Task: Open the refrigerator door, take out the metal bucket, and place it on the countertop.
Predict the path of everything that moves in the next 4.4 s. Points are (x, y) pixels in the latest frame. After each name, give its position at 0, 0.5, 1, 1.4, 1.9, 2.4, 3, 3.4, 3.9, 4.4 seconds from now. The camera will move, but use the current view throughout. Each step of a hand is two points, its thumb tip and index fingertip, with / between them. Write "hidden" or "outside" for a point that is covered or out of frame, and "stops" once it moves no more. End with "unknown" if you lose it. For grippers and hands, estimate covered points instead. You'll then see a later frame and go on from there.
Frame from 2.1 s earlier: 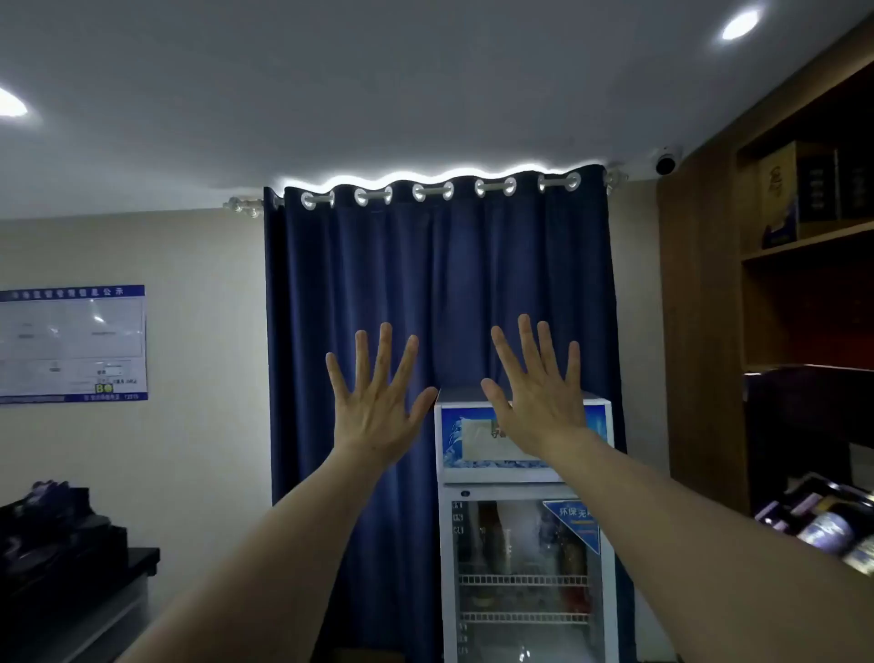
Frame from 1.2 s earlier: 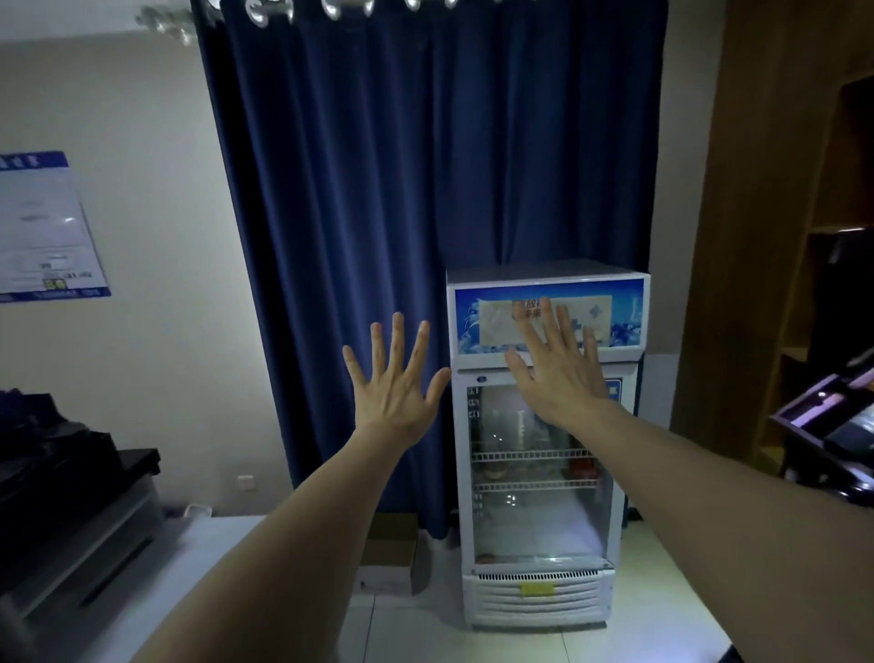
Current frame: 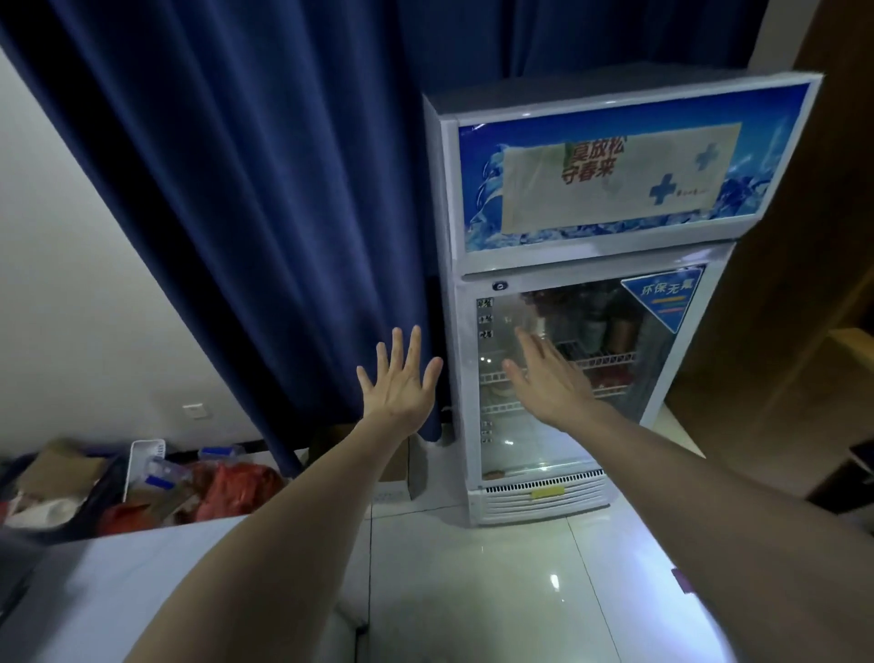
glass refrigerator door: (574, 375) (574, 375) (574, 375) (571, 371) (572, 379) (587, 391) (613, 420) (646, 434) (694, 454) (700, 452)
left hand: (435, 357)/(414, 328) (422, 328)/(417, 321) (436, 294)/(439, 287) (445, 289)/(456, 282) (449, 287)/(460, 292) (482, 323)/(481, 340) (559, 385)/(553, 394) (674, 441)/(647, 432) (830, 481)/(757, 446) (665, 387)/(664, 395)
right hand: (507, 359)/(521, 327) (478, 331)/(490, 320) (494, 327)/(496, 320) (493, 315)/(497, 311) (492, 314)/(501, 310) (522, 321)/(535, 329) (601, 377)/(616, 381) (717, 425)/(722, 419) (857, 465)/(837, 458) (828, 399)/(812, 388)

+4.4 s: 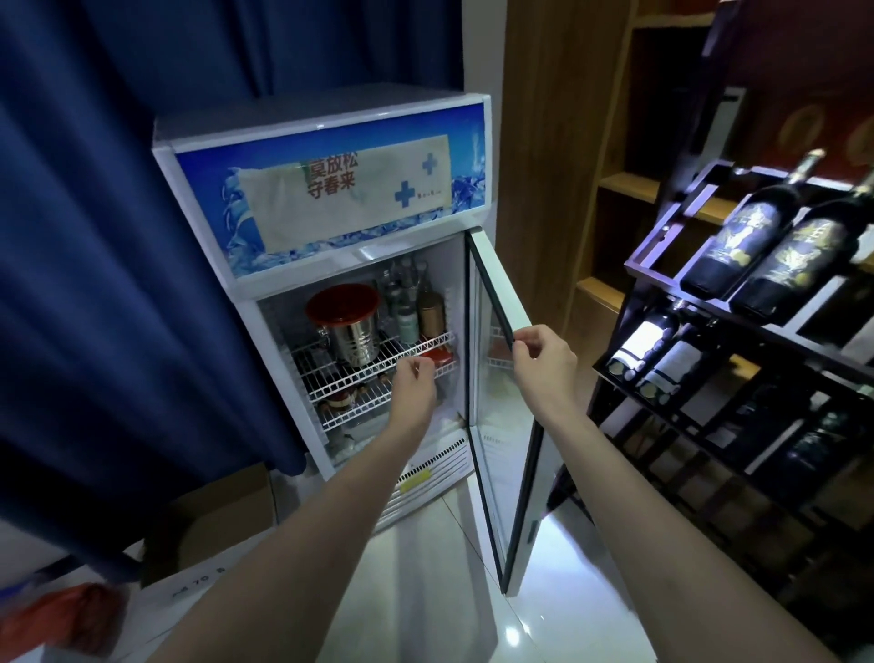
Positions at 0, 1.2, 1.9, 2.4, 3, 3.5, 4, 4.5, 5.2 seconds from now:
glass refrigerator door: (508, 403) (541, 385) stops
metal bucket: (351, 338) (351, 338) (351, 338) (351, 338) (358, 339) (359, 335) (368, 348) (376, 375) (381, 423)
red round lid: (343, 302) (343, 302) (343, 302) (343, 302) (346, 306) (348, 300) (358, 307) (364, 325) (362, 362)
left hand: (426, 362)/(430, 369) (306, 342)/(310, 347) (322, 348)/(324, 350) (322, 346)/(322, 348) (318, 320)/(324, 328) (322, 315)/(327, 321) (329, 325)/(336, 331) (327, 344)/(336, 349) (320, 393)/(332, 398)
right hand: (523, 341)/(515, 335) (381, 320)/(378, 320) (380, 327)/(378, 329) (383, 322)/(386, 325) (381, 294)/(369, 307) (382, 290)/(371, 300) (395, 301)/(389, 309) (406, 320)/(402, 330) (413, 353)/(407, 354)

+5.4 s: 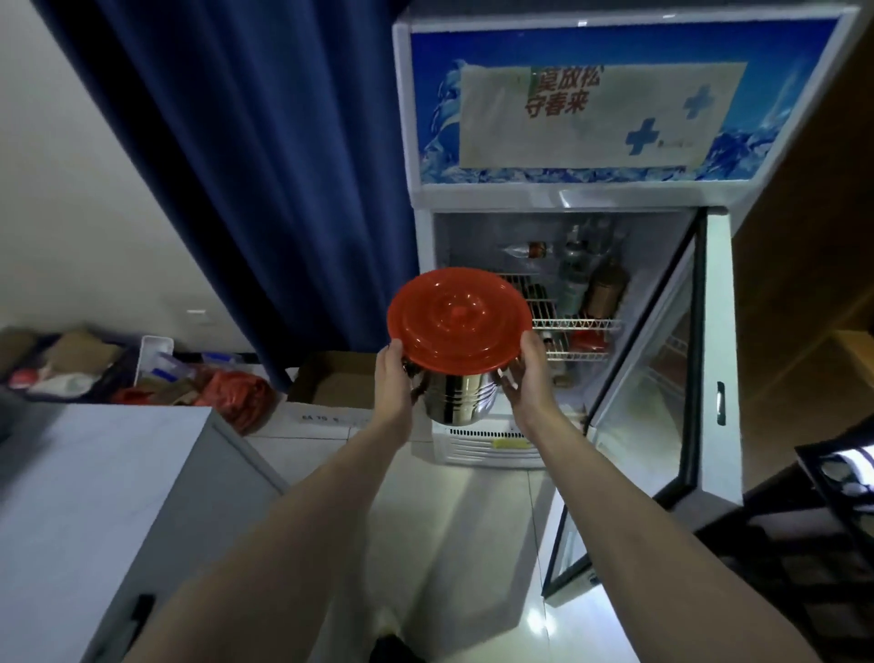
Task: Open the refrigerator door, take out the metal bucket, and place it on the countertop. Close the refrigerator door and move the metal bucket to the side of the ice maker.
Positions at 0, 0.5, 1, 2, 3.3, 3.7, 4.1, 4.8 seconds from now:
glass refrigerator door: (651, 406) (651, 406) (651, 406) (651, 406) (651, 406) (651, 406) (651, 406) (648, 430)
metal bucket: (459, 387) (295, 408) (81, 481) (8, 569) (36, 536) stops
red round lid: (459, 319) (269, 334) (16, 410) outside outside stops
left hand: (405, 335)/(425, 344) (207, 372)/(243, 371) outside outside (45, 414)/(50, 399) (274, 350)/(284, 341) (421, 348)/(438, 340) (604, 402)/(619, 399)
right hand: (521, 331)/(513, 325) (335, 328)/(338, 327) (110, 384)/(137, 375) (34, 476)/(68, 458) (196, 383)/(198, 373) (368, 359)/(363, 355) (519, 353)/(513, 345) (768, 421)/(762, 400)

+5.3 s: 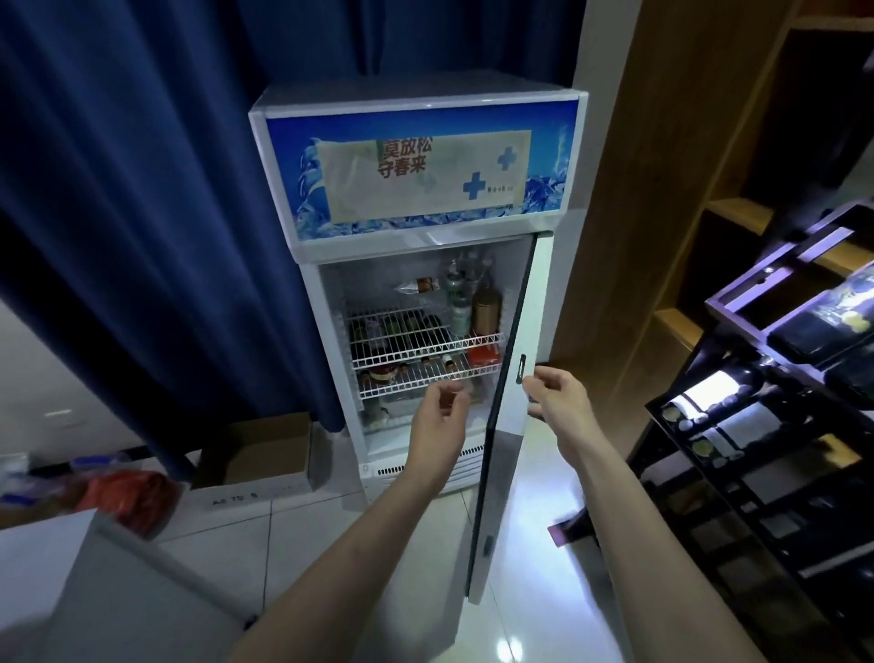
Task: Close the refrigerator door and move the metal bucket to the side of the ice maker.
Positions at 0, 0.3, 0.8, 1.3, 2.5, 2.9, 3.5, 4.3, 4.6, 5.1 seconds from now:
glass refrigerator door: (508, 417) (472, 392) (428, 349) (413, 327) (422, 305) (422, 305) (422, 305) hidden hidden hidden
left hand: (464, 394)/(466, 389) (423, 379)/(417, 375) (354, 333)/(329, 324) (314, 296)/(310, 295) (309, 294)/(310, 284) (223, 334)/(217, 326) outside outside outside outside
right hand: (526, 377)/(534, 369) (453, 360)/(471, 357) (378, 318)/(399, 320) (351, 284)/(371, 289) (362, 290)/(360, 282) (288, 314)/(285, 306) (78, 448)/(67, 440) outside outside outside

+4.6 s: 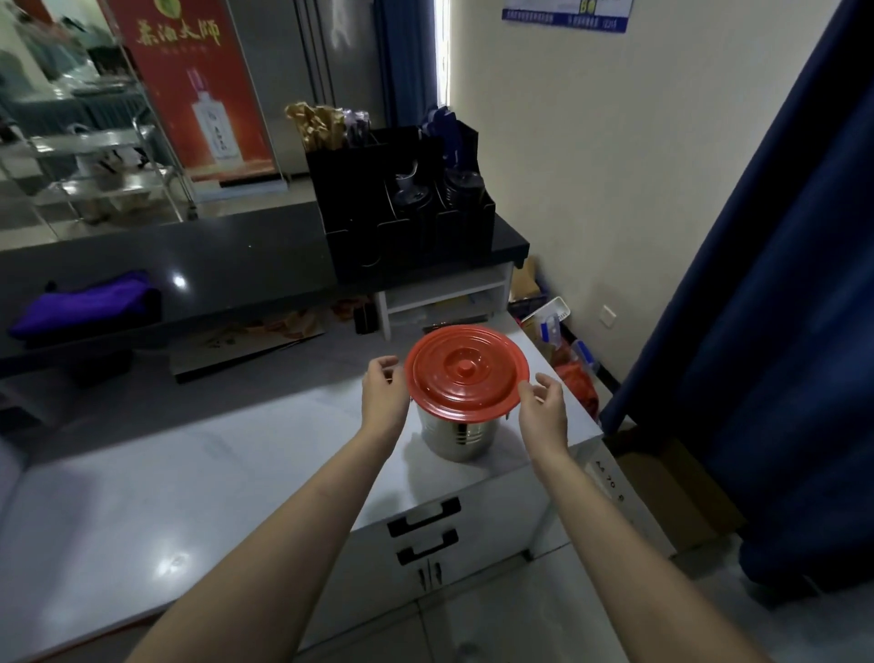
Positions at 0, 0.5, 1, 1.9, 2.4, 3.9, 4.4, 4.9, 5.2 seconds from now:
metal bucket: (460, 428) (461, 426) (456, 426) (274, 469) (98, 571) (50, 540) (41, 541) (32, 543) (31, 544)
red round lid: (466, 370) (461, 369) (454, 368) (245, 410) (50, 502) (32, 472) (30, 470) (18, 474) (26, 475)
left hand: (400, 367)/(395, 359) (408, 365)/(408, 363) (400, 371)/(413, 368) (179, 444)/(188, 434) outside outside outside outside outside
right hand: (524, 378)/(538, 372) (508, 375)/(512, 374) (502, 368)/(499, 364) (303, 390)/(297, 389) (126, 465)/(123, 460) (92, 450)/(99, 442) (80, 448)/(114, 428) (13, 468)/(28, 447) outside/(31, 449)

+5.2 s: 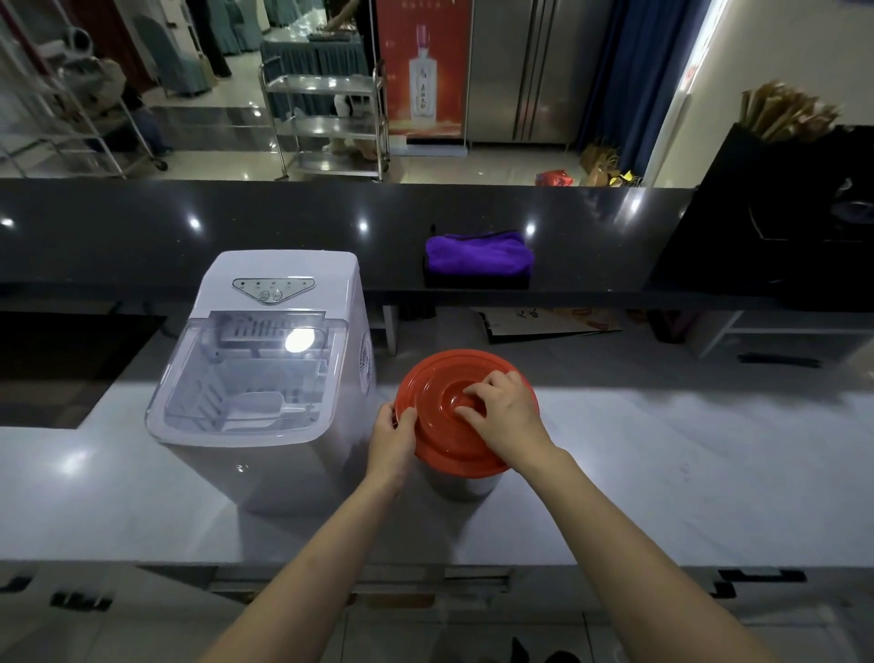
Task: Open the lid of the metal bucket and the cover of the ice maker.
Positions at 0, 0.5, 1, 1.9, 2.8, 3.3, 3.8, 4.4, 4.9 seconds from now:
metal bucket: (463, 472) (464, 445) (472, 435) stops
red round lid: (466, 409) (494, 387) (563, 412) (576, 476) stops
transparent ice maker cover: (250, 377) (250, 377) (250, 377) (250, 377) (250, 377) (250, 377) (250, 377) (235, 376) (227, 282)
left hand: (412, 410)/(418, 408) (403, 384)/(417, 380) (414, 386)/(415, 377) (417, 385)/(415, 376) (403, 348)/(407, 336) (276, 311)/(297, 303) (161, 358)/(186, 347) (112, 348)/(141, 345) (90, 303)/(136, 292)
right hand: (458, 402)/(467, 385) (498, 379)/(502, 371) (572, 403)/(570, 401) (577, 471)/(579, 466) (533, 358)/(529, 348) (402, 340)/(397, 329) (337, 368)/(335, 356) (346, 349)/(334, 352) (342, 310)/(327, 293)

